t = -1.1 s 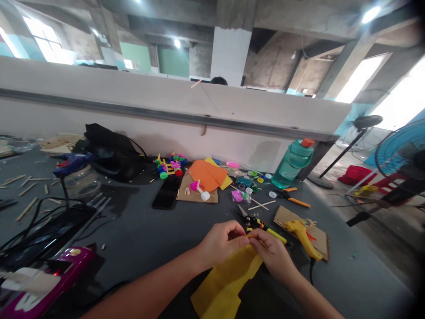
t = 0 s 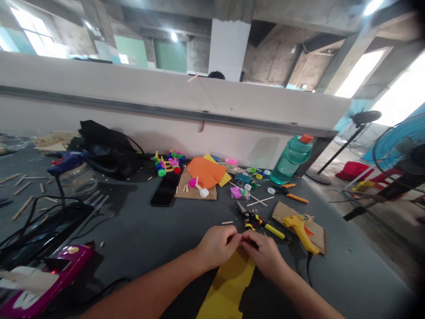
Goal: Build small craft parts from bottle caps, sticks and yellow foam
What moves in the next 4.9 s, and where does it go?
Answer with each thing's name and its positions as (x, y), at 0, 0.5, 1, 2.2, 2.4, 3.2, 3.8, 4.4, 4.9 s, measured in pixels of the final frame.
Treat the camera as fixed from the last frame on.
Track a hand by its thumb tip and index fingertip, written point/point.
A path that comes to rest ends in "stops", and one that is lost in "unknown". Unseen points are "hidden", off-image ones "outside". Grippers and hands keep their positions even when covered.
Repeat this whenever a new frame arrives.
yellow foam strip: (227, 285) (239, 284) (242, 286) (225, 289) (224, 290) (230, 287) (218, 271) (206, 234) (204, 246)
left hand: (239, 235)/(233, 247) (239, 232)/(233, 245) (238, 236)/(238, 243) (237, 235)/(230, 244) (238, 236)/(228, 245) (236, 231)/(236, 240) (223, 207)/(222, 216) (212, 199)/(208, 207) (212, 203)/(210, 210)
right hand: (242, 242)/(239, 246) (242, 239)/(241, 245) (243, 237)/(242, 245) (244, 246)/(245, 253) (244, 248)/(243, 254) (247, 233)/(243, 239) (249, 232)/(247, 235) (246, 236)/(244, 240) (231, 224)/(231, 226)

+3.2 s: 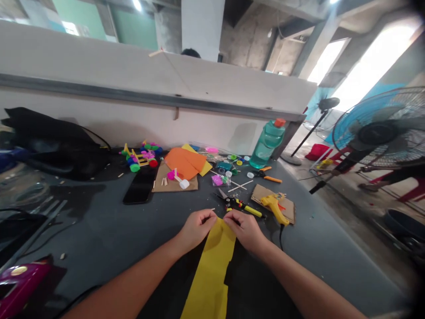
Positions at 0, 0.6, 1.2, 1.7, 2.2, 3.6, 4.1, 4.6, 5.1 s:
yellow foam strip: (211, 270) (200, 258) (186, 225) (185, 238) (200, 250) (203, 260) (205, 255) (204, 257) (211, 254)
left hand: (216, 218)/(217, 226) (202, 197)/(202, 206) (191, 190)/(187, 199) (191, 194)/(190, 201) (204, 202)/(206, 206) (213, 211)/(213, 209) (212, 208)/(211, 205) (211, 205)/(210, 208) (210, 204)/(209, 206)
right hand: (226, 219)/(224, 224) (228, 217)/(227, 220) (226, 221)/(224, 225) (212, 212)/(213, 214) (221, 202)/(218, 202) (216, 206)/(214, 208) stops

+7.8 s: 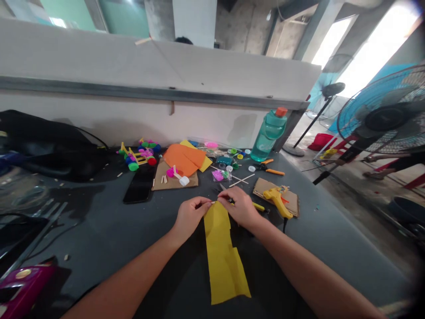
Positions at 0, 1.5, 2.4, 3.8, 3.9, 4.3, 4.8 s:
yellow foam strip: (222, 253) (221, 261) (223, 193) (216, 193) stops
short wooden stick: (214, 202) (220, 207) (217, 219) (218, 216) (218, 216) (220, 207) (221, 211)
left hand: (211, 203)/(212, 204) (217, 208)/(217, 207) (219, 205)/(225, 204) (220, 209)/(222, 212) (220, 209)/(222, 212) (220, 209)/(219, 204) (221, 211)/(222, 207)
right hand: (221, 198)/(220, 197) (227, 209)/(225, 211) (228, 218)/(223, 218) (223, 214)/(220, 216) (223, 214)/(220, 216) (226, 207)/(227, 197) (224, 207)/(226, 212)

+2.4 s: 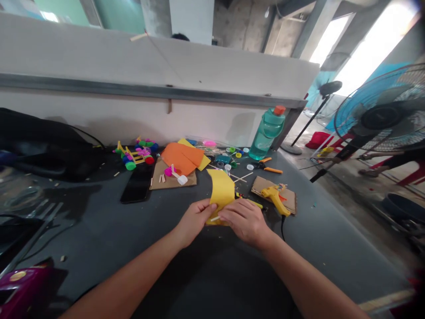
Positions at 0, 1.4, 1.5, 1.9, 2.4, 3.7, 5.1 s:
yellow foam strip: (221, 192) (214, 192) (214, 192) (212, 189) (214, 190) (213, 191) (192, 177)
short wooden stick: (215, 218) (216, 215) (216, 215) (218, 206) (219, 209) (220, 208) (195, 189)
yellow and black snips: (242, 198) (242, 198) (242, 198) (242, 198) (242, 198) (242, 198) (226, 214)
left hand: (217, 204)/(222, 202) (218, 207)/(220, 211) (218, 208)/(220, 211) (218, 208)/(217, 203) (219, 210)/(220, 206) (220, 210)/(220, 205) (194, 192)/(193, 189)
right hand: (226, 217)/(220, 217) (221, 212)/(218, 214) (221, 212)/(218, 214) (224, 206)/(225, 196) (222, 206)/(224, 210) (224, 204)/(226, 209) (229, 218)/(223, 217)

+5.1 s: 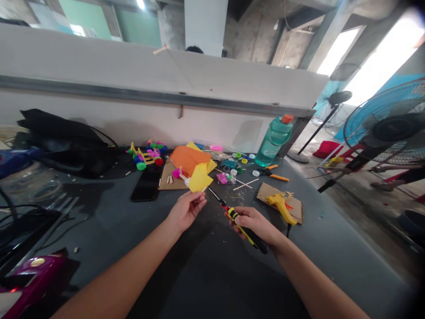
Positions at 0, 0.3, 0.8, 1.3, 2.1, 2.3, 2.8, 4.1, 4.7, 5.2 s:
yellow foam strip: (200, 179) (200, 179) (201, 179) (201, 180) (218, 191) (222, 195) (221, 196) (224, 197) (235, 187) (223, 202)
short wooden stick: (203, 191) (203, 192) (204, 193) (204, 193) (221, 205) (227, 211) (227, 216) (226, 217) (206, 201) (207, 201)
yellow and black snips: (234, 216) (233, 216) (234, 216) (233, 216) (241, 209) (249, 208) stops
left hand: (201, 194)/(201, 191) (202, 195)/(201, 193) (202, 196)/(202, 194) (202, 196)/(202, 194) (219, 207)/(219, 203) (226, 214)/(226, 210) (226, 217)/(227, 213) (227, 214)/(226, 210) (205, 203)/(206, 197) (211, 197)/(219, 201)
right hand: (235, 221)/(229, 221) (234, 223)/(228, 222) (235, 223)/(227, 221) (235, 223)/(229, 222) (240, 207)/(237, 200) (232, 213)/(230, 214) (231, 212)/(232, 218) (230, 212)/(230, 217) (242, 204)/(242, 205) (234, 211)/(229, 210)

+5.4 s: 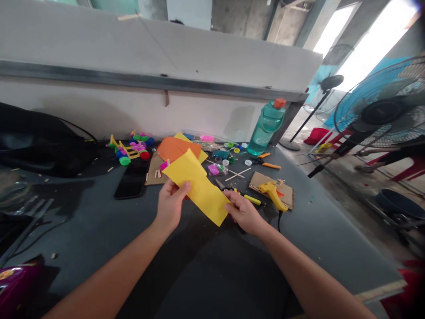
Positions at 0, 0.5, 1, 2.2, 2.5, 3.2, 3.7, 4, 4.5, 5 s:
yellow foam strip: (198, 186) (213, 223) (201, 220) (199, 216) (215, 181) (214, 179) (211, 180) (210, 180) (181, 200) (171, 222)
left hand: (192, 183)/(191, 177) (217, 224)/(219, 217) (197, 223)/(200, 211) (208, 204)/(211, 193) (188, 182)/(191, 172) (191, 184)/(191, 182) (192, 182)/(189, 175) (188, 178)/(183, 173) (220, 207)/(220, 193) (222, 213)/(223, 201)
right hand: (224, 205)/(220, 202) (224, 211)/(214, 213) (225, 208)/(217, 212) (233, 199)/(235, 199) (249, 184)/(252, 185) (247, 185)/(250, 187) (244, 184)/(249, 190) (243, 185)/(247, 190) (229, 205)/(232, 205) (236, 208)/(233, 209)

